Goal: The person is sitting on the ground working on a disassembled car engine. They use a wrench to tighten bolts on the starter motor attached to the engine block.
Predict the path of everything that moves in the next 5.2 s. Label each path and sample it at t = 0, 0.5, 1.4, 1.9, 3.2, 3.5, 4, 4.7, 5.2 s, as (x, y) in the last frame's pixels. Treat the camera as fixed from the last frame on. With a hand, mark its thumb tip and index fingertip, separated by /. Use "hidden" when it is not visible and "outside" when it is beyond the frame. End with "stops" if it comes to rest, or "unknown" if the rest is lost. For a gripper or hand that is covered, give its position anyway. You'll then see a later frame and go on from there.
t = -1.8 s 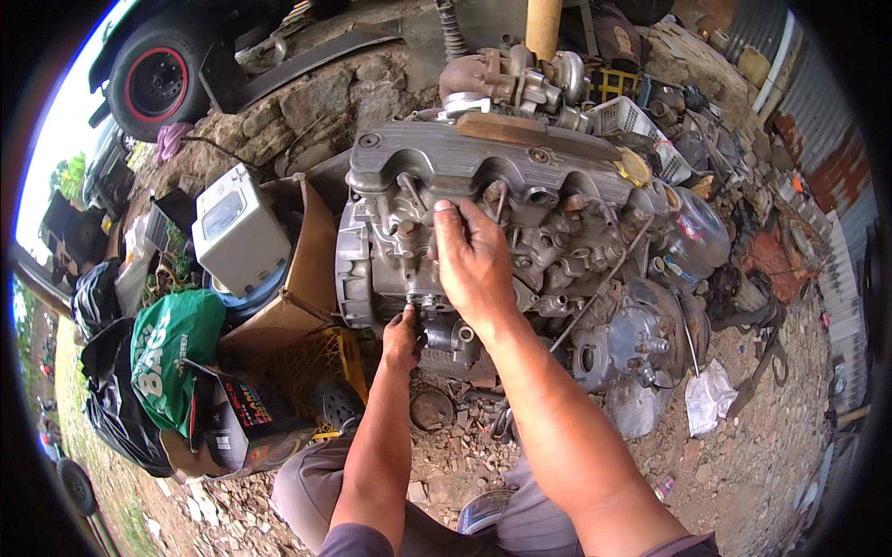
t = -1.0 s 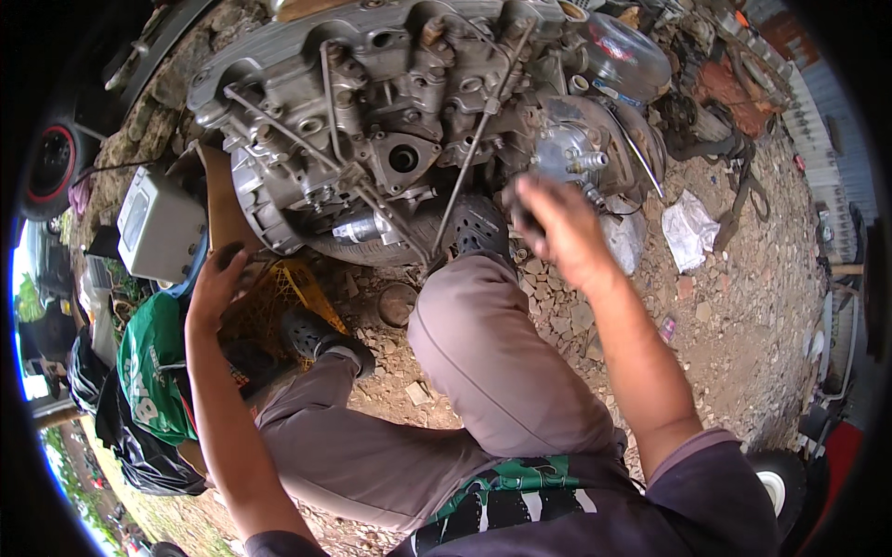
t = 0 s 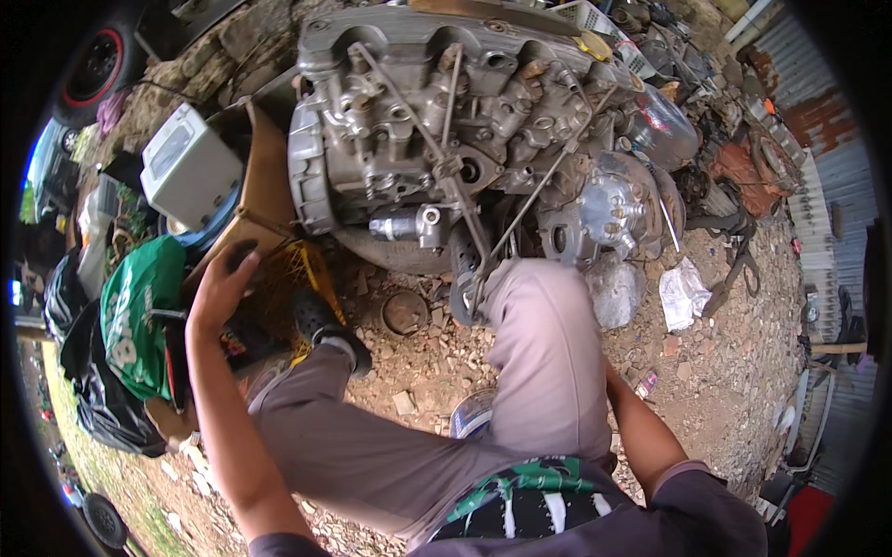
metal wrench: hidden hidden hidden (540, 304) (414, 170) (333, 174) (362, 173) (362, 161) (349, 172)
left hand: (255, 254)/(254, 241) (251, 269)/(247, 263) (236, 286)/(232, 282) (250, 273)/(245, 270) (297, 243)/(288, 224) (317, 254)/(308, 236) (333, 255)/(323, 238) (350, 241)/(343, 233) (343, 250)/(336, 236)
right hand: (577, 352)/(579, 351) (530, 336)/(528, 337) (530, 328)/(530, 318) (533, 318)/(536, 309) (441, 140)/(432, 94) (344, 154)/(328, 142) (369, 149)/(351, 143) (369, 132)/(368, 125) (359, 147)/(348, 143)

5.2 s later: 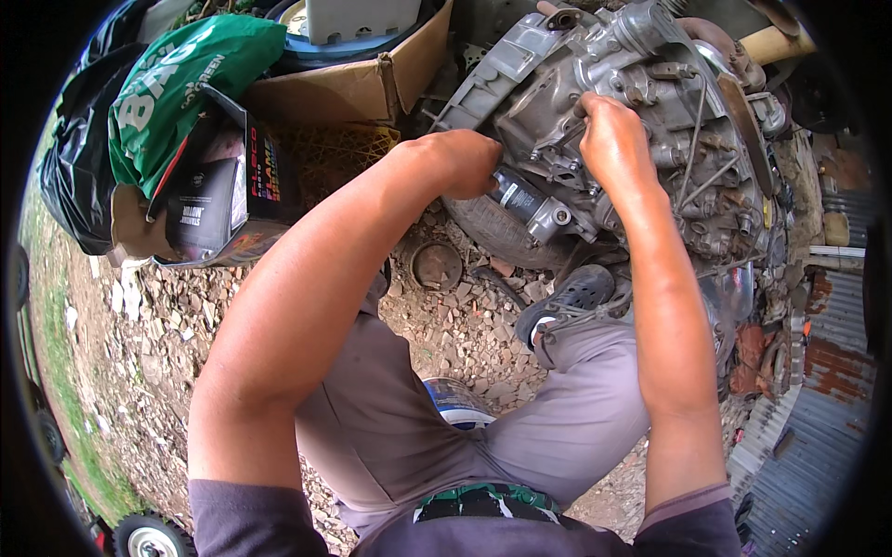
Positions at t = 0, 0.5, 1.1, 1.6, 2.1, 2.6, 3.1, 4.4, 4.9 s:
metal wrench: (563, 128) (580, 172) (562, 130) (534, 124) (494, 133) (535, 121) (503, 151) (510, 122) (562, 151)
left hand: (491, 186)/(486, 165) (486, 194)/(481, 165) (510, 165)/(511, 139) (552, 129)/(543, 118) (502, 132)/(497, 126) (543, 134)/(544, 124) (507, 140)/(517, 144) (517, 117)/(507, 108) (559, 158)/(567, 139)
right hand: (594, 122)/(586, 107) (608, 208)/(608, 203) (593, 123)/(593, 113) (686, 138)/(688, 111) (702, 151)/(701, 132) (692, 142)/(691, 121) (696, 141)/(694, 123) (689, 142)/(688, 121) (686, 138)/(683, 118)

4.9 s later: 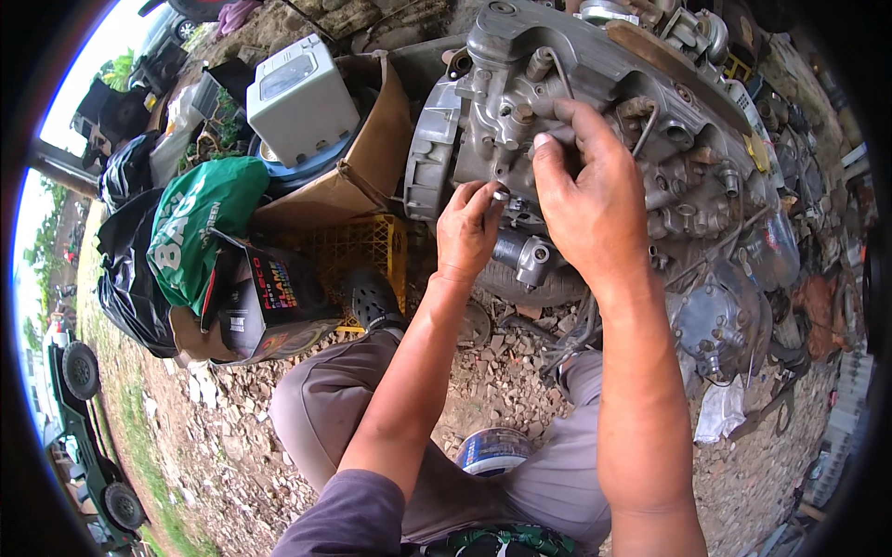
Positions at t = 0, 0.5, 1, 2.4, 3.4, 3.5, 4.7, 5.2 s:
metal wrench: (498, 198) (451, 206) (453, 198) (460, 181) (452, 216) (453, 217) (454, 214) (452, 192)
left hand: (499, 205)/(497, 185) (446, 202)/(443, 195) (451, 196)/(451, 186) (471, 180)/(457, 172) (438, 213)/(446, 211) (439, 213)/(446, 210) (442, 208)/(454, 211) (453, 188)/(447, 187)
right hand: (552, 139)/(546, 117) (556, 139)/(552, 113) (557, 139)/(553, 115) (540, 145)/(535, 120) (544, 148)/(542, 126) (543, 149)/(540, 127) (538, 155)/(532, 132) (529, 154)/(521, 130)

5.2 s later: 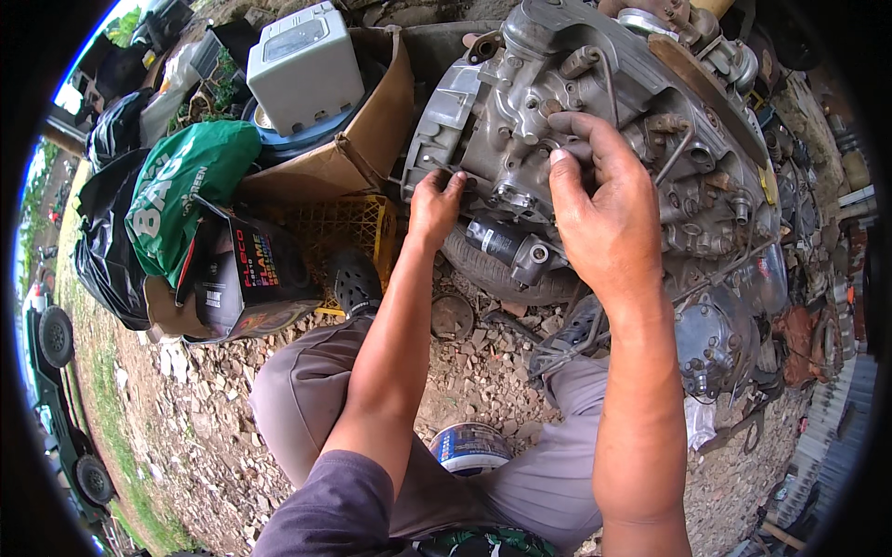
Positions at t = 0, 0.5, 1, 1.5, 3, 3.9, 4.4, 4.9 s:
metal wrench: (457, 178) (502, 229) (459, 233) (452, 206) (452, 201) (458, 195) (515, 210) (455, 215)
left hand: (460, 175)/(452, 173) (506, 246)/(513, 229) (459, 233)/(455, 227) (445, 201)/(443, 196) (446, 196)/(447, 193) (459, 185)/(451, 188) (516, 231)/(518, 219) (453, 211)/(443, 208)

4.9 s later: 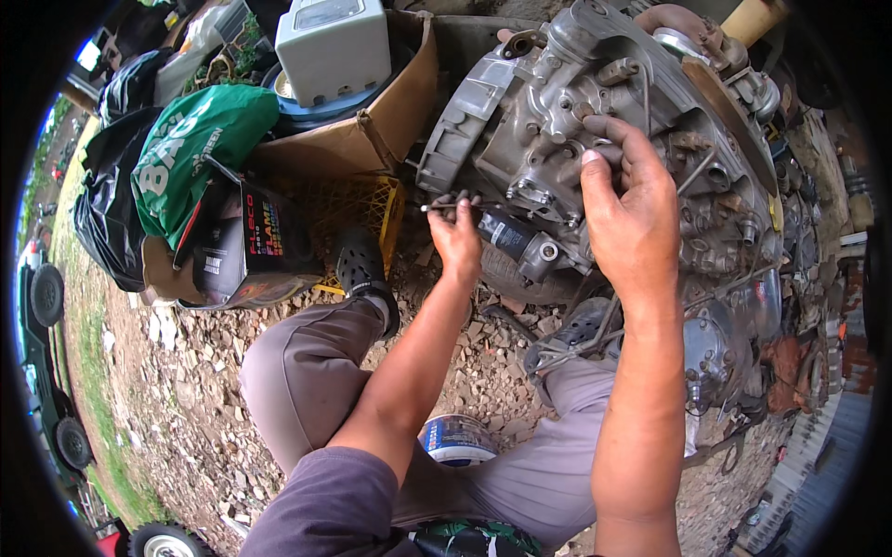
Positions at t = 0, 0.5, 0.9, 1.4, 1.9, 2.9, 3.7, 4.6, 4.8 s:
metal wrench: (466, 205) (470, 184) (499, 189) (477, 206) (465, 198) (469, 174) (510, 234) (467, 193) (467, 183)
left hand: (465, 200)/(455, 197) (472, 175)/(466, 172) (508, 198)/(505, 182) (478, 207)/(472, 196) (448, 194)/(450, 188) (467, 168)/(466, 161) (517, 234)/(516, 215) (450, 181)/(453, 179) (455, 172)/(459, 170)
right hand: (591, 157)/(591, 129) (591, 162)/(592, 135) (581, 160)/(580, 134) (586, 157)/(584, 131) (582, 162)/(584, 134) (577, 165)/(579, 136) (583, 164)/(582, 135) (577, 164)/(577, 133) (576, 166)/(575, 137)

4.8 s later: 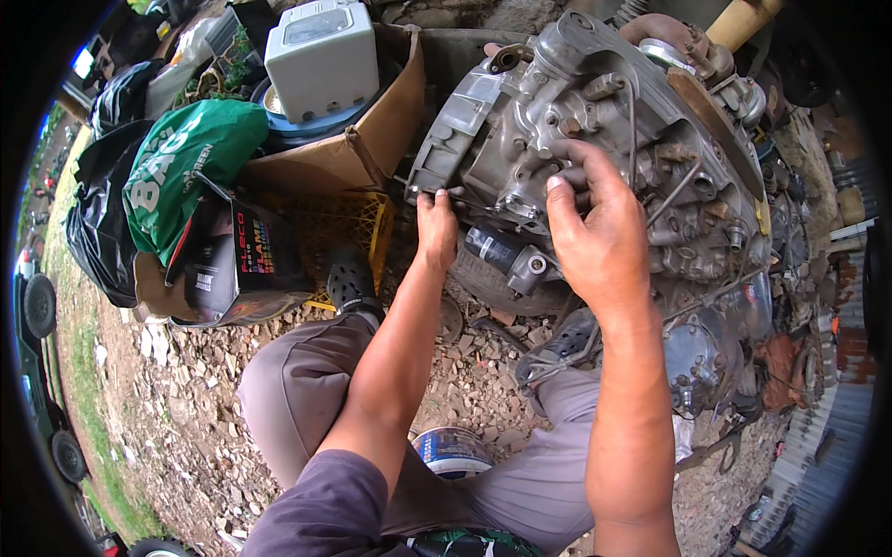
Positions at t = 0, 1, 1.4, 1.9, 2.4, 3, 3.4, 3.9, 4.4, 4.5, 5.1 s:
metal wrench: (454, 198) (514, 242) (447, 213) (456, 202) (470, 212) (515, 232) (464, 231) (462, 211) (473, 196) (509, 226) (458, 235)
left hand: (442, 188)/(447, 185) (517, 272)/(527, 257) (430, 208)/(434, 203) (439, 192)/(445, 191) (450, 208)/(453, 204) (521, 258)/(533, 241) (461, 232)/(463, 227) (441, 206)/(448, 202) (479, 195)/(480, 194) (501, 231)/(506, 217) (451, 235)/(454, 230)

